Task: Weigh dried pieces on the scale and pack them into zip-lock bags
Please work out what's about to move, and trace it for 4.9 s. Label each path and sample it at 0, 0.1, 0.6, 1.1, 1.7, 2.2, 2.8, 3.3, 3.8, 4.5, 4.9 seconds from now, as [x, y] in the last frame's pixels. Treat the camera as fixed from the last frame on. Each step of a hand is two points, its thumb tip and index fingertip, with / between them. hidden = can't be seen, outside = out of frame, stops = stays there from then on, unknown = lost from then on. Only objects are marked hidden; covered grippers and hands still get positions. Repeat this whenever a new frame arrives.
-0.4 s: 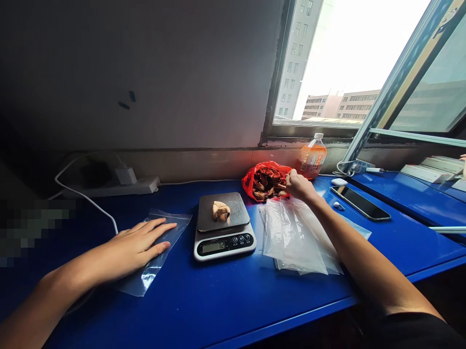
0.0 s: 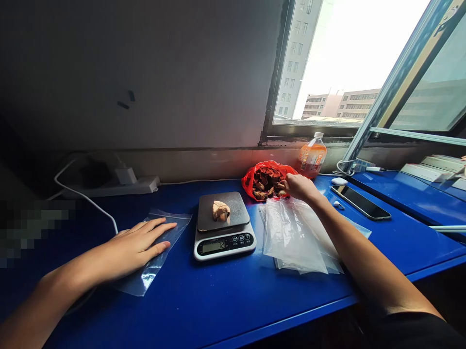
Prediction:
tan dried peel piece: hidden hidden hidden hidden hidden [246, 198] [239, 206] [239, 206] [239, 206] [239, 207] [271, 182]
right hand: [281, 187]/[286, 184] [280, 190]/[285, 185] [278, 187]/[281, 178] [282, 180]/[280, 175] [257, 189]/[255, 188] [244, 202]/[249, 195] [283, 162]/[284, 170] [287, 162]/[287, 167] unknown

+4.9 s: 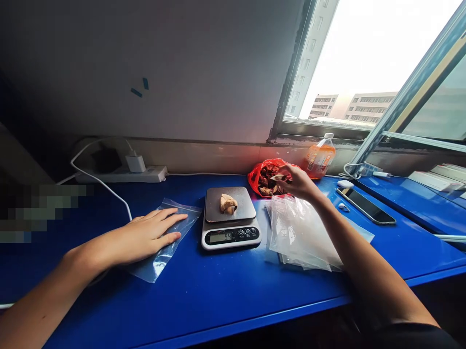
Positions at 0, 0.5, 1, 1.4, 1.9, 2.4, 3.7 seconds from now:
right hand: [278, 182]/[276, 176] [267, 174]/[264, 178] [260, 178]/[261, 177] [278, 173]/[276, 176] [277, 177]/[275, 171] [270, 178]/[266, 179] [302, 202]/[295, 199]

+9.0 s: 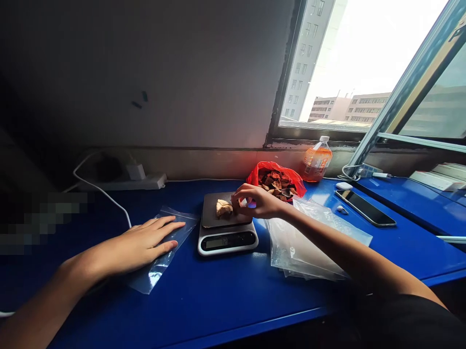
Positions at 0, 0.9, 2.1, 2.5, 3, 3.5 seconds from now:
curled brown dried peel piece: [237, 207] [238, 210] [238, 210] [238, 210] [238, 210] [226, 214]
right hand: [240, 210]/[234, 204] [267, 194]/[268, 196] [265, 199]/[259, 198] [303, 213]/[301, 208] [263, 202]/[261, 203] [241, 209]/[240, 212]

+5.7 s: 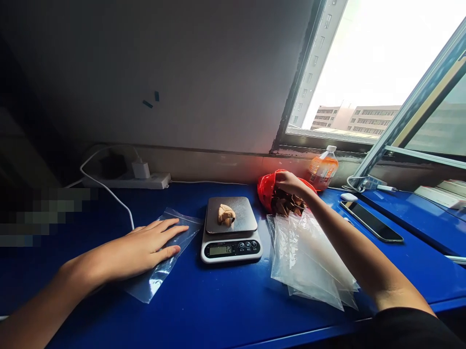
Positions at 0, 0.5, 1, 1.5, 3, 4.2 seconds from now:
small dark dried peel piece: hidden [275, 191] [241, 213] [243, 217] [241, 215] hidden

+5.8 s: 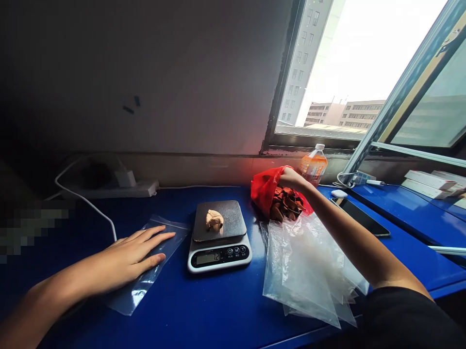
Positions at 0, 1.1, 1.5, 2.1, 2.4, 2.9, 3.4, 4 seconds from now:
empty clear zip-lock bag: hidden hidden hidden [316, 253] [317, 258] [290, 245] [196, 241] [176, 259]
left hand: [165, 254]/[173, 232] [166, 264]/[176, 239] [167, 261]/[175, 236] [167, 251]/[174, 232] [154, 242]/[161, 227] [152, 231]/[159, 218] [175, 230]/[177, 231] [186, 240]/[182, 235]

